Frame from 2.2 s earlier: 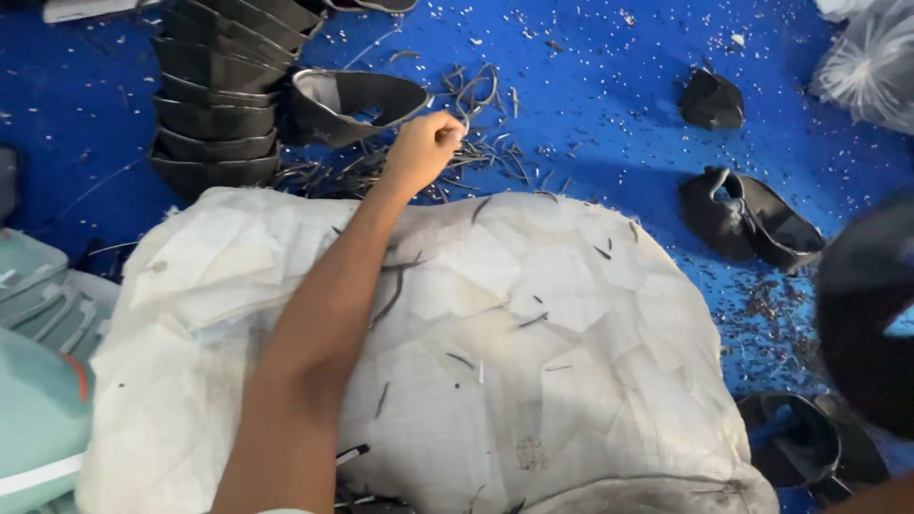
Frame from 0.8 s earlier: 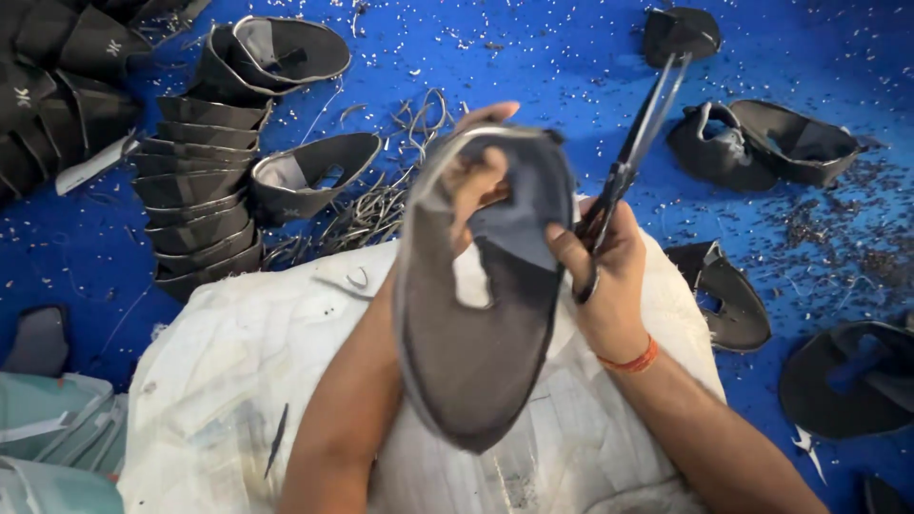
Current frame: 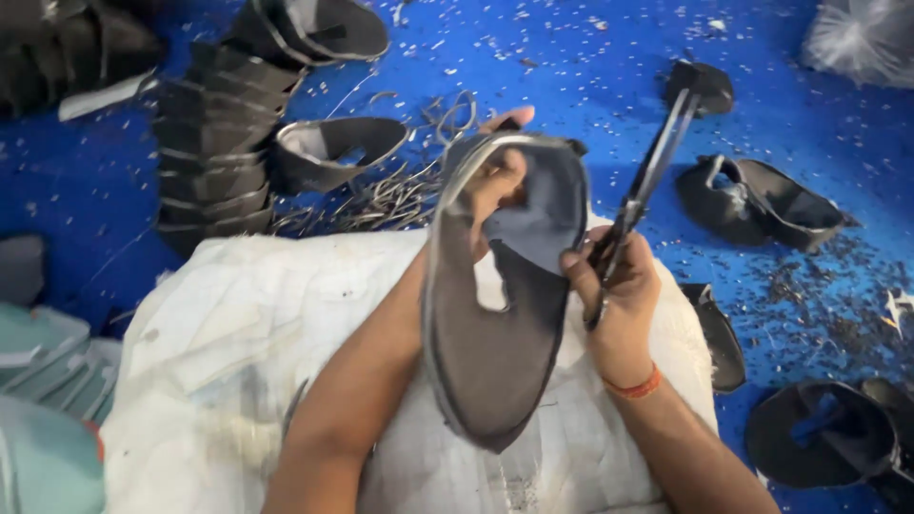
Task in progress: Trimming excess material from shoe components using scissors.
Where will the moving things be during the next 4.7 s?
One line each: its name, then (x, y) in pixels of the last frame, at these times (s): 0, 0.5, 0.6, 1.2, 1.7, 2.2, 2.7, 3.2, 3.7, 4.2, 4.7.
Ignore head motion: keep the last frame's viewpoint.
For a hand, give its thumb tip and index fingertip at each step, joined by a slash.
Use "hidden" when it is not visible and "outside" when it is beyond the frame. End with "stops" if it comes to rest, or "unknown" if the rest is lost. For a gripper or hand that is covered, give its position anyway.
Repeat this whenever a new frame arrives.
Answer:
black shoe upper with grey eyelet trim: (503, 293) (536, 236) (543, 238) (578, 233) (580, 221) (594, 224) (576, 196) (489, 203) (416, 225) (381, 234) (393, 224)
black-handled scissors: (630, 211) (609, 213) (610, 215) (622, 243) (631, 262) (635, 239) (640, 213) (583, 224) (588, 228) (594, 228) (577, 242)
left hand: (530, 157)/(530, 119) (522, 156)/(512, 118) (529, 159)/(522, 119) (560, 162)/(560, 145) (565, 166)/(558, 139) (558, 153)/(546, 110) (542, 128)/(539, 88) (472, 143)/(435, 86) (454, 120)/(455, 98) (383, 102)/(397, 88) (403, 104)/(440, 139)

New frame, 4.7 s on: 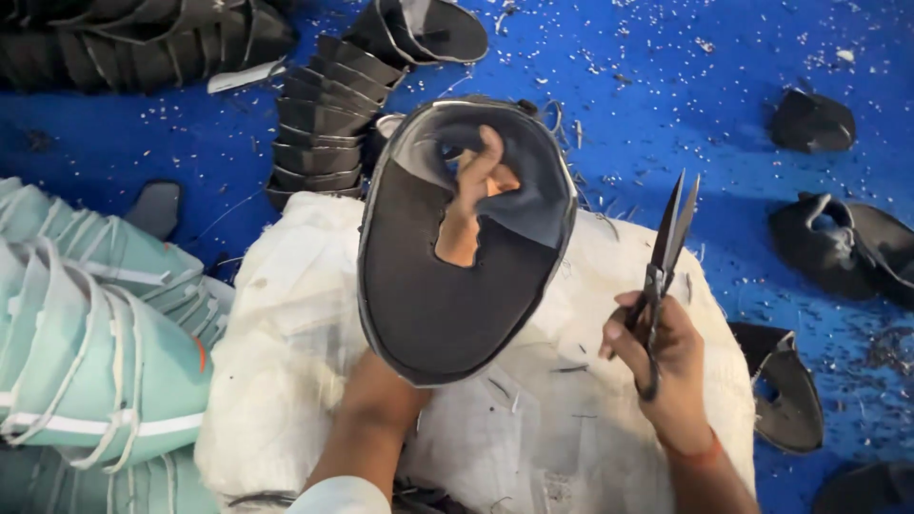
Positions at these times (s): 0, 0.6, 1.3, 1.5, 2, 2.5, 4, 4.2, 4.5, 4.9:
black shoe upper with grey eyelet trim: (464, 243) (432, 188) (444, 205) (449, 214) (456, 212) (463, 211) (461, 226) (460, 217) (469, 220) (473, 222)
black-handled scissors: (657, 283) (567, 299) (544, 296) (552, 296) (559, 286) (568, 287) (557, 299) (561, 303) (566, 304) (557, 309)
left hand: (486, 127)/(520, 162) (510, 111)/(561, 92) (512, 141)/(544, 108) (517, 149)/(547, 116) (516, 151)/(556, 118) (529, 143)/(569, 117) (519, 157)/(551, 151) (537, 188)/(558, 162) (553, 203)/(576, 187) (559, 209)/(574, 211)
right hand: (614, 326)/(626, 303) (645, 354)/(536, 343) (572, 348)/(527, 337) (605, 347)/(523, 337) (574, 346)/(540, 329) (624, 345)/(540, 331) (576, 347)/(526, 321) (601, 358)/(528, 335) (594, 359)/(549, 341) (588, 371)/(537, 345)

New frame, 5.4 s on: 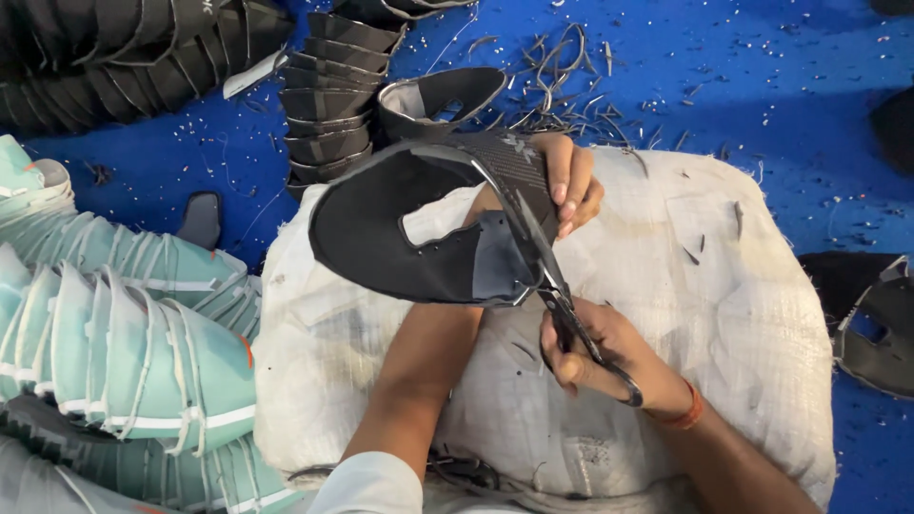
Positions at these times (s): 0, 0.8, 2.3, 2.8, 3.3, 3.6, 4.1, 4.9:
black shoe upper with grey eyelet trim: (436, 218) (443, 205) (416, 185) (431, 180) (457, 120) (457, 121) (461, 121) (488, 140)
black-handled scissors: (554, 293) (585, 268) (576, 292) (602, 246) (603, 239) (607, 232) (608, 236) (610, 258)
left hand: (531, 204)/(552, 200) (517, 143)/(570, 98) (537, 161)/(566, 157) (534, 161)/(582, 147) (522, 110)/(563, 101) (530, 113)/(570, 108) (533, 116)/(579, 119) (566, 135)/(611, 142)
right hand: (556, 365)/(553, 346) (583, 324)/(572, 318) (580, 362)/(549, 331) (600, 315)/(583, 302) (660, 285)/(576, 290) (633, 289)/(589, 286) (660, 297)/(591, 294) (582, 322)/(595, 302)

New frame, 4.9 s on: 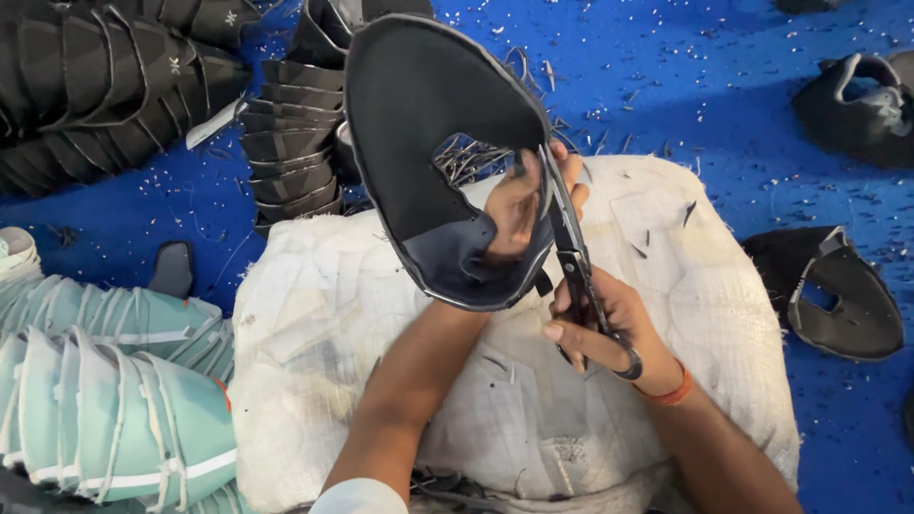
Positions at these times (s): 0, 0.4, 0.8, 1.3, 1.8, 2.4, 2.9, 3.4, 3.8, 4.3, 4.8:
black shoe upper with grey eyelet trim: (450, 164) (462, 151) (462, 148) (451, 150) (455, 144) (530, 150) (444, 152) (500, 285) (511, 255) (558, 233) (558, 222)
black-handled scissors: (573, 266) (588, 251) (602, 249) (600, 246) (666, 214) (645, 215) (614, 237) (634, 225) (623, 230) (671, 216) (692, 208)
left hand: (522, 155)/(562, 159) (532, 149)/(564, 158) (532, 150)/(562, 156) (526, 145)/(551, 157) (519, 140)/(546, 143) (532, 140)/(523, 149) (477, 120)/(478, 101) (500, 190)/(507, 122) (508, 156)/(504, 113) (501, 170)/(518, 136) (542, 195)/(559, 142)
right hand: (552, 329)/(564, 308) (577, 314)/(569, 304) (668, 298)/(584, 308) (669, 289)/(588, 307) (656, 272)/(624, 260) (594, 271)/(599, 221) (563, 293)/(577, 242) (602, 286)/(589, 230) (581, 302)/(584, 238) (707, 256)/(633, 233) (623, 260)/(635, 226)

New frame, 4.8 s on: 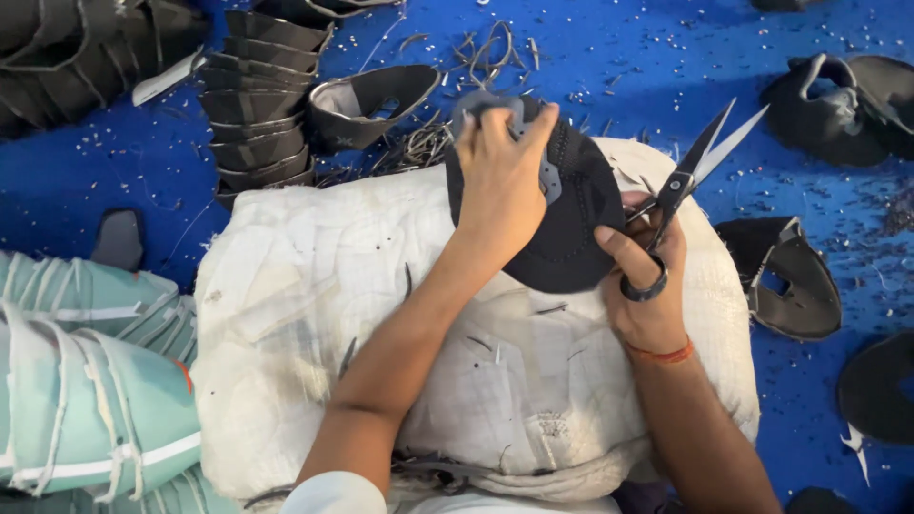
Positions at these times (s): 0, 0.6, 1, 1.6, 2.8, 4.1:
black shoe upper with grey eyelet trim: (540, 193) (526, 172) (517, 112) (517, 94) (553, 125) (482, 114)
black-handled scissors: (676, 187) (677, 185) (583, 228) (591, 230) (615, 229) (606, 236)
left hand: (524, 163)/(548, 106) (596, 191)/(587, 148) (580, 140)/(540, 73) (577, 157)/(555, 80) (576, 183)/(583, 117) (576, 172)/(521, 83)
right hand: (603, 236)/(617, 202) (600, 230)/(624, 193) (605, 292)/(545, 239) (561, 284)/(552, 252) (564, 267)/(564, 254) (584, 298)/(564, 257)

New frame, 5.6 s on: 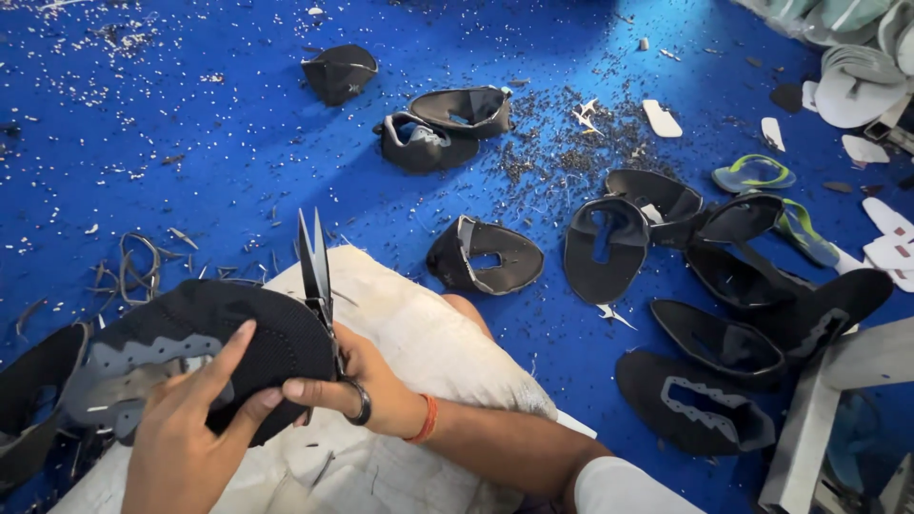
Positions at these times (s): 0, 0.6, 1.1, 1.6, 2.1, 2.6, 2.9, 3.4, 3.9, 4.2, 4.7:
black shoe upper with grey eyelet trim: (207, 360) (212, 336) (199, 315) (200, 320) (195, 323) (204, 326) (145, 318) (191, 342) (182, 345) (177, 343) (154, 328)
black-handled scissors: (323, 314) (352, 282) (316, 324) (324, 317) (329, 316) (343, 325) (315, 306) (315, 291) (323, 289) (316, 299) (317, 294)
left hand: (275, 397)/(244, 330) (270, 361)/(232, 319) (251, 338)/(195, 298) (253, 345)/(201, 302) (252, 346)/(204, 298) (254, 352)/(214, 306) (232, 371)/(148, 302) (262, 389)/(227, 317) (256, 396)/(215, 323) (249, 390)/(209, 323) (235, 367)/(172, 304)
right hand: (289, 393)/(276, 327) (322, 351)/(321, 316) (337, 390)/(299, 354) (350, 379)/(302, 347) (328, 385)/(312, 355) (331, 377)/(322, 350) (299, 375)/(291, 332) (293, 367)/(290, 318) (296, 370)/(290, 316) (293, 379)/(281, 324) (301, 382)/(289, 331)

